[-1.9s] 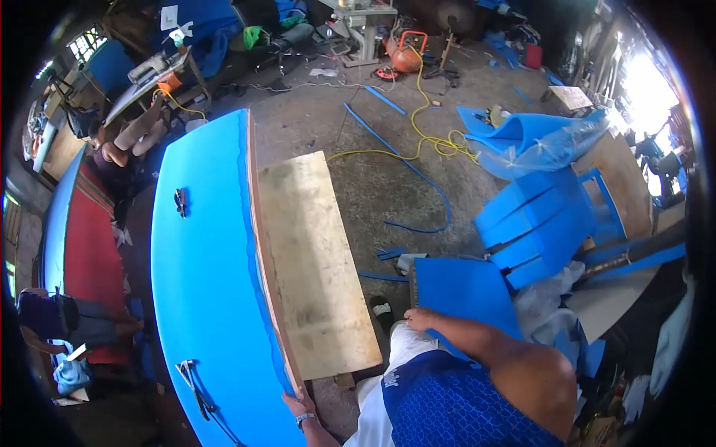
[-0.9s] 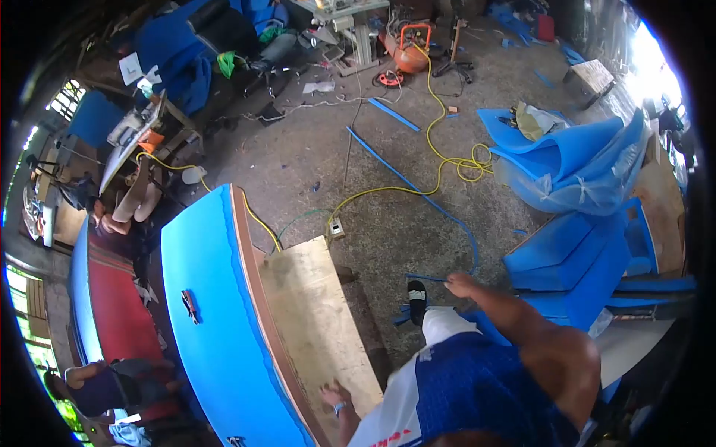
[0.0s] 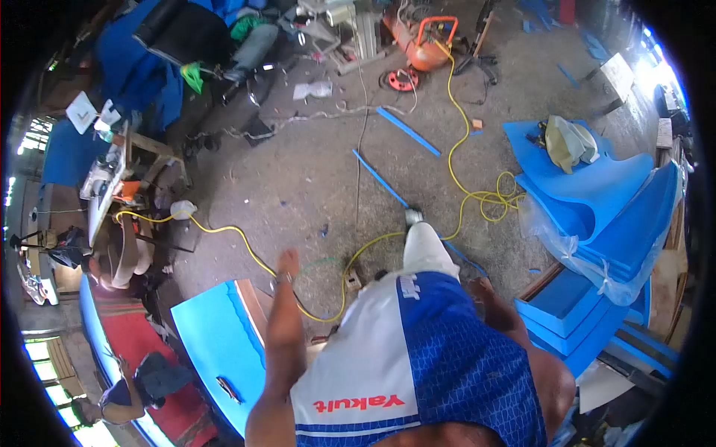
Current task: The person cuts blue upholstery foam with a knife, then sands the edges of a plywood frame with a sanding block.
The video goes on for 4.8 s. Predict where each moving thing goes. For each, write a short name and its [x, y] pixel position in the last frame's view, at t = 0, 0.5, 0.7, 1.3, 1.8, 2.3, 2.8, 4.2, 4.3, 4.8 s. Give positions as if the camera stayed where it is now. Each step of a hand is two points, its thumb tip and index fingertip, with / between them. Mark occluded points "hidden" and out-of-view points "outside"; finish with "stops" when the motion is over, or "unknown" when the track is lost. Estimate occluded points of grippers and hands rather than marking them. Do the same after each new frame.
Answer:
small wooden sanding block: hidden outside outside outside outside [309, 25] [240, 95] [242, 355] [255, 378] [245, 343]
left hand: [296, 251]/[293, 254] [328, 224]/[329, 228] [318, 206]/[321, 210] [282, 149]/[283, 155] [374, 123]/[382, 136] [368, 125]/[379, 132] [259, 135]/[258, 136] [324, 359]/[334, 369] stops
right hand: [473, 289]/[474, 288] [424, 120]/[424, 119] [394, 65]/[396, 65] [374, 6]/[380, 10] outside [343, 25]/[342, 24] [254, 102]/[254, 122] [243, 336]/[239, 348] [257, 363]/[252, 370] [246, 331]/[242, 340]

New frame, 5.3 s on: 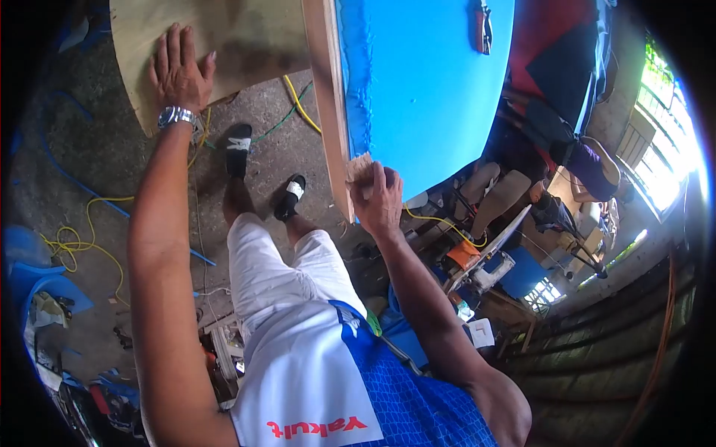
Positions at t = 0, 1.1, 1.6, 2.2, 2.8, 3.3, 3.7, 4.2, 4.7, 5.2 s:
small wooden sanding block: [361, 173] [374, 178] [374, 204] [372, 214] [376, 231] [357, 230] [354, 235] [350, 242] [414, 270] [403, 216]
left hand: [209, 49]/[190, 25] [233, 271]/[221, 268] [297, 285]/[289, 281] [313, 295]/[308, 292] [339, 279]/[331, 275] [340, 225]/[345, 204] [331, 205]/[340, 189] [332, 239]/[330, 237] [394, 264]/[392, 257] [335, 265]/[327, 261]
right hand: [358, 169]/[376, 145] [372, 174]/[370, 154] [373, 199]/[370, 185] [373, 207]/[372, 194] [374, 199]/[375, 187] [392, 213]/[389, 206] [394, 220]/[390, 213] [383, 238]/[375, 229] [409, 258]/[396, 255] [401, 200]/[385, 186]

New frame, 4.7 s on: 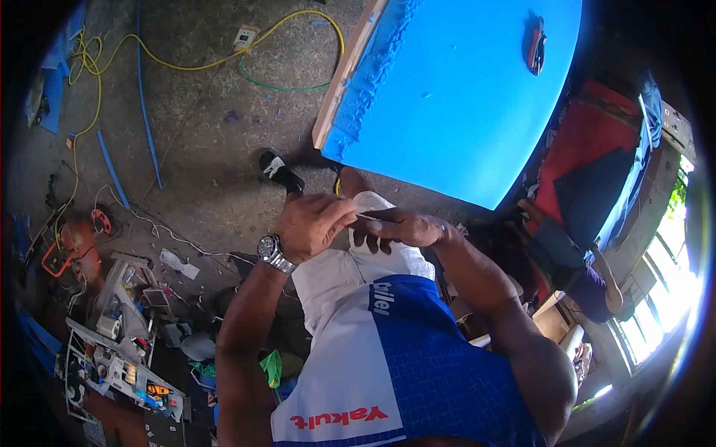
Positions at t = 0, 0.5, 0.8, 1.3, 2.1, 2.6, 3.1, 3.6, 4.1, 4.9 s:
small wooden sanding block: [373, 217] [399, 97] [389, 44] [357, 118] [336, 199] [380, 84] [383, 114] [349, 181] [375, 140] [381, 154]
left hand: [342, 211]/[345, 196] [265, 237]/[259, 232] [262, 251]/[260, 248] [225, 245]/[226, 242] [209, 232]/[211, 231] [156, 173]/[156, 172] [137, 36]/[143, 33] outside outside outside
right hand: [369, 219]/[350, 220] [403, 95]/[388, 90] [382, 56]/[407, 36] [356, 129]/[378, 110] [326, 199]/[356, 173] [360, 104]/[391, 96] [346, 128]/[385, 135] [307, 176]/[336, 190] [332, 146]/[361, 172] [332, 130]/[352, 164]

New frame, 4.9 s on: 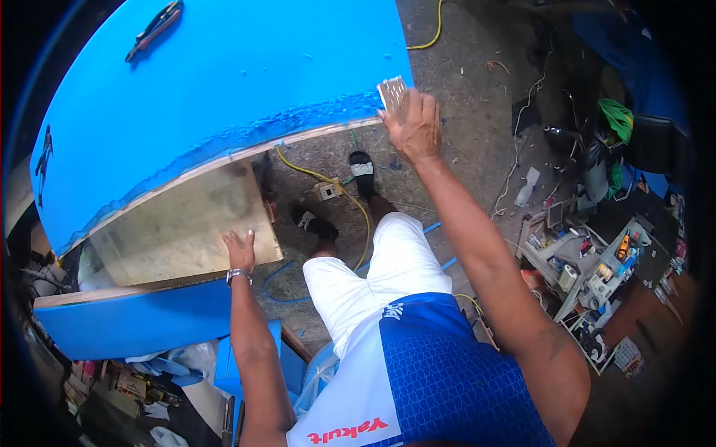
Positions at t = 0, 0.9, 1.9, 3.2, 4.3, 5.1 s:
small wooden sanding block: [394, 96] [295, 119] [159, 178] [246, 139] [133, 203] [112, 203]
left hand: [251, 232]/[230, 231] [158, 230]/[145, 234] [157, 230]/[144, 235] stops
right hand: [387, 121]/[408, 94] [271, 119]/[310, 124] [176, 183]/[160, 164] [254, 153]/[238, 126] [146, 209]/[127, 193] [125, 207]/[108, 193]

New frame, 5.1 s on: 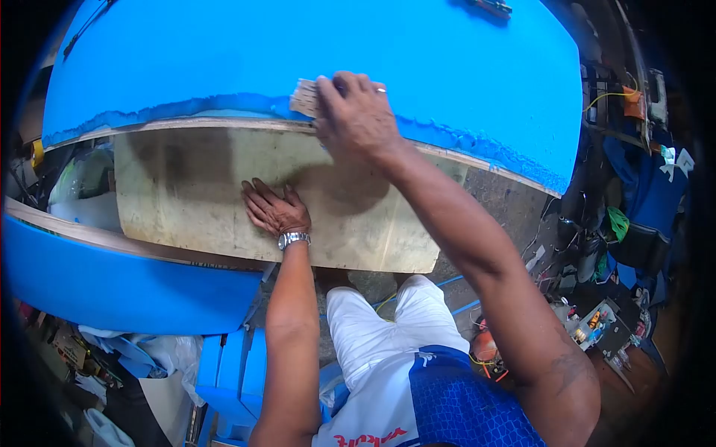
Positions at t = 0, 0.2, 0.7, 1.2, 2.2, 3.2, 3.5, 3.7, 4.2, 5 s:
small wooden sanding block: [310, 101] [399, 130] [450, 124] [429, 246] [446, 256] [315, 128] [398, 124] [336, 112] [407, 121] [498, 153]
left hand: [287, 186]/[254, 178] [286, 185]/[253, 178] [288, 179]/[262, 168] [326, 114]/[334, 98] [395, 81]/[395, 65] [282, 186]/[259, 167] [269, 179]/[242, 166] stops
right hand: [335, 125]/[328, 82] [402, 147]/[404, 109] [445, 149]/[456, 113] [429, 263]/[441, 234] [442, 270]/[457, 246] [333, 156]/[341, 110] [391, 142]/[400, 105] [352, 136]/[356, 99] [416, 147]/[426, 112] [491, 166]/[501, 139]

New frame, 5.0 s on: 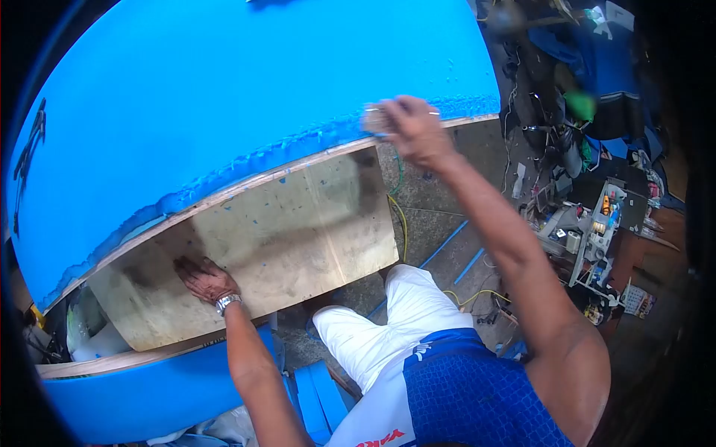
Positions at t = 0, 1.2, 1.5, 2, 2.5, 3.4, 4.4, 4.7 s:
small wooden sanding block: [379, 121] [140, 221] [217, 169] [81, 271] [109, 245] [89, 267] [103, 252] [116, 238]
left hand: [202, 260]/[179, 258] [203, 260]/[180, 258] [208, 259]/[185, 258] [201, 263]/[180, 259] [203, 263]/[183, 258] [149, 304]/[136, 306] stops
right hand: [380, 137]/[373, 104] [164, 220]/[138, 201] [231, 182]/[198, 155] [90, 267]/[71, 267] [118, 244]/[103, 243] [93, 260]/[77, 268] [108, 240]/[93, 255] [122, 228]/[103, 242]

